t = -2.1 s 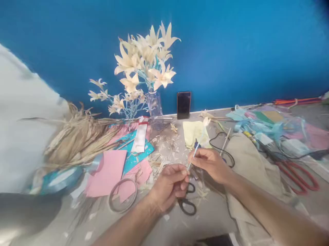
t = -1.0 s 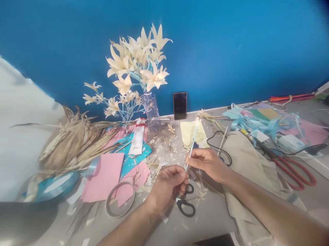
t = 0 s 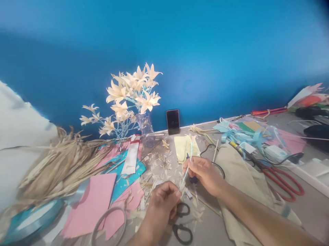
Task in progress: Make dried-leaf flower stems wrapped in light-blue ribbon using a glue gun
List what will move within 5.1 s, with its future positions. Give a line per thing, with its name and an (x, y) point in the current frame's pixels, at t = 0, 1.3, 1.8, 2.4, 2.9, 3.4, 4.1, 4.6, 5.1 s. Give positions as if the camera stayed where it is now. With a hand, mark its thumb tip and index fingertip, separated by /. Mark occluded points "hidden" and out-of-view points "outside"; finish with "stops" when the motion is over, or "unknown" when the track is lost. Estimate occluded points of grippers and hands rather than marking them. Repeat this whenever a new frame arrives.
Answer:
dried-leaf flower on light-blue stem: (188, 165) (194, 162) (199, 169) (181, 159) (187, 167) (189, 167) (190, 161) (195, 153) (191, 154)
left hand: (182, 190)/(177, 201) (177, 186)/(174, 200) (184, 199)/(180, 206) (176, 183)/(173, 192) (178, 185)/(182, 193) (184, 192)/(184, 201) (178, 184)/(179, 190) (178, 172)/(182, 181) (185, 174)/(180, 183)
right hand: (188, 161)/(185, 170) (197, 154)/(195, 154) (209, 154)/(207, 158) (179, 178)/(178, 179) (178, 182)/(182, 186) (180, 187)/(185, 191) (183, 174)/(187, 178) (187, 165)/(192, 170) (184, 165)/(187, 172)

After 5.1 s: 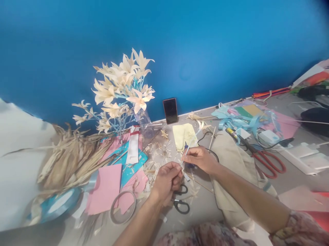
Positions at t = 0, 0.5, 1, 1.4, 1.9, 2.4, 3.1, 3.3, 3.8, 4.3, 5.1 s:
dried-leaf flower on light-blue stem: (188, 147) (171, 144) (168, 141) (169, 140) (170, 141) (169, 142) (170, 143) (170, 143) (164, 140) (175, 151) (186, 148)
dark blue glue gun: (189, 165) (189, 158) (194, 154) (190, 175) (188, 174) (189, 172) (191, 171) (190, 170) (194, 162) (192, 172) (192, 172)
left hand: (183, 166)/(179, 172) (170, 162)/(168, 169) (168, 160)/(165, 165) (169, 159)/(168, 165) (169, 159)/(168, 168) (168, 160)/(168, 168) (169, 160)/(168, 169) (169, 161)/(168, 169) (164, 159)/(163, 168) (169, 173)/(167, 181) (161, 187)/(167, 188)
right hand: (182, 158)/(184, 162) (197, 165)/(194, 157) (203, 160)/(196, 151) (196, 182)/(189, 175) (194, 181)/(188, 176) (194, 180)/(189, 175) (195, 178)/(190, 175) (194, 177)/(188, 173) (202, 167)/(195, 161) (179, 162)/(178, 163) (182, 154)/(187, 159)

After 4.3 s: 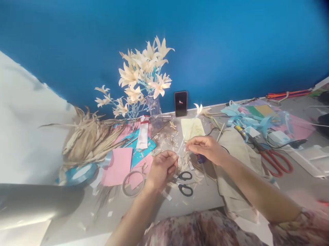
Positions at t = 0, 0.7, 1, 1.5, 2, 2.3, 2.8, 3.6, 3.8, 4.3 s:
dried-leaf flower on light-blue stem: (185, 137) (195, 136) (194, 137) (190, 139) (189, 139) (189, 139) (189, 142) (191, 142) (190, 142) (189, 144)
small light-blue ribbon scrap: hidden hidden hidden (178, 160) (182, 161) (184, 162) (184, 167) (186, 167) (187, 168) (188, 173)
left hand: (179, 155)/(176, 162) (168, 169)/(173, 171) (169, 174)/(174, 175) (177, 160)/(177, 159) unknown
right hand: (188, 146)/(186, 149) (191, 141)/(195, 147) (189, 142)/(193, 148) (185, 151)/(190, 155) (185, 153)/(191, 156) (184, 152)/(190, 156) (184, 155)/(188, 159) (189, 154)/(190, 157) (188, 155)/(189, 158) (186, 158)/(188, 162)

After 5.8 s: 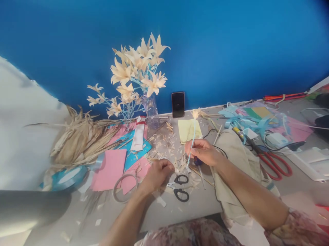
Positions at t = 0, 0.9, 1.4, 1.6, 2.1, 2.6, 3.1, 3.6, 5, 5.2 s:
dried-leaf flower on light-blue stem: (193, 141) (191, 143) (215, 131) (190, 141) (188, 144) (187, 143) (195, 149) (191, 156) hidden (188, 158)
left hand: (173, 167)/(171, 173) (181, 182)/(184, 185) (173, 171)/(175, 172) (166, 159)/(166, 158) (180, 165)/(181, 167) (176, 162)/(176, 162) (179, 163)/(179, 166) (175, 164)/(179, 164) (171, 161)/(174, 163) (169, 161)/(173, 159)
right hand: (191, 152)/(189, 155) (191, 146)/(192, 148) (213, 128)/(215, 133) (186, 149)/(187, 152) (182, 154)/(182, 155) (189, 139)/(188, 146) (194, 146)/(196, 155) (193, 148)/(193, 154) unknown

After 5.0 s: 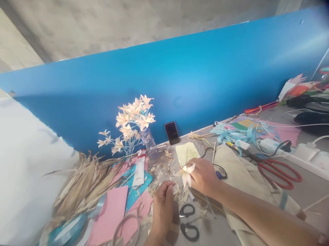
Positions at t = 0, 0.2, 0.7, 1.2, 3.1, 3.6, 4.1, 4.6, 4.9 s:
dried-leaf flower on light-blue stem: hidden (184, 178) (187, 174) (185, 167) hidden hidden (182, 135) (183, 124) (186, 122)
left hand: (171, 186)/(176, 189) (169, 186)/(174, 184) (175, 186)/(176, 185) (176, 177)/(180, 179) unknown

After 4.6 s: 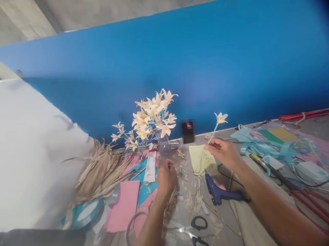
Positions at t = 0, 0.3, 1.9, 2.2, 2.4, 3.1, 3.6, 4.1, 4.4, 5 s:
dried-leaf flower on light-blue stem: (213, 135) (215, 132) (197, 120) (198, 120) (198, 119) (200, 122) stops
small stemless dried-leaf flower: (180, 154) (180, 154) (180, 154) (180, 154) (180, 154) (180, 154) (180, 154) (180, 154) (183, 155) (199, 182)
left hand: (171, 166)/(174, 167) (172, 156)/(175, 162) unknown
right hand: (205, 146)/(210, 151) (208, 142)/(212, 148) (197, 126)/(198, 124) (198, 126)/(199, 127) (198, 126)/(200, 126) (194, 188)/(206, 200) (192, 203)/(196, 211) (193, 201)/(202, 211) (198, 187)/(201, 196) (202, 183)/(201, 185)

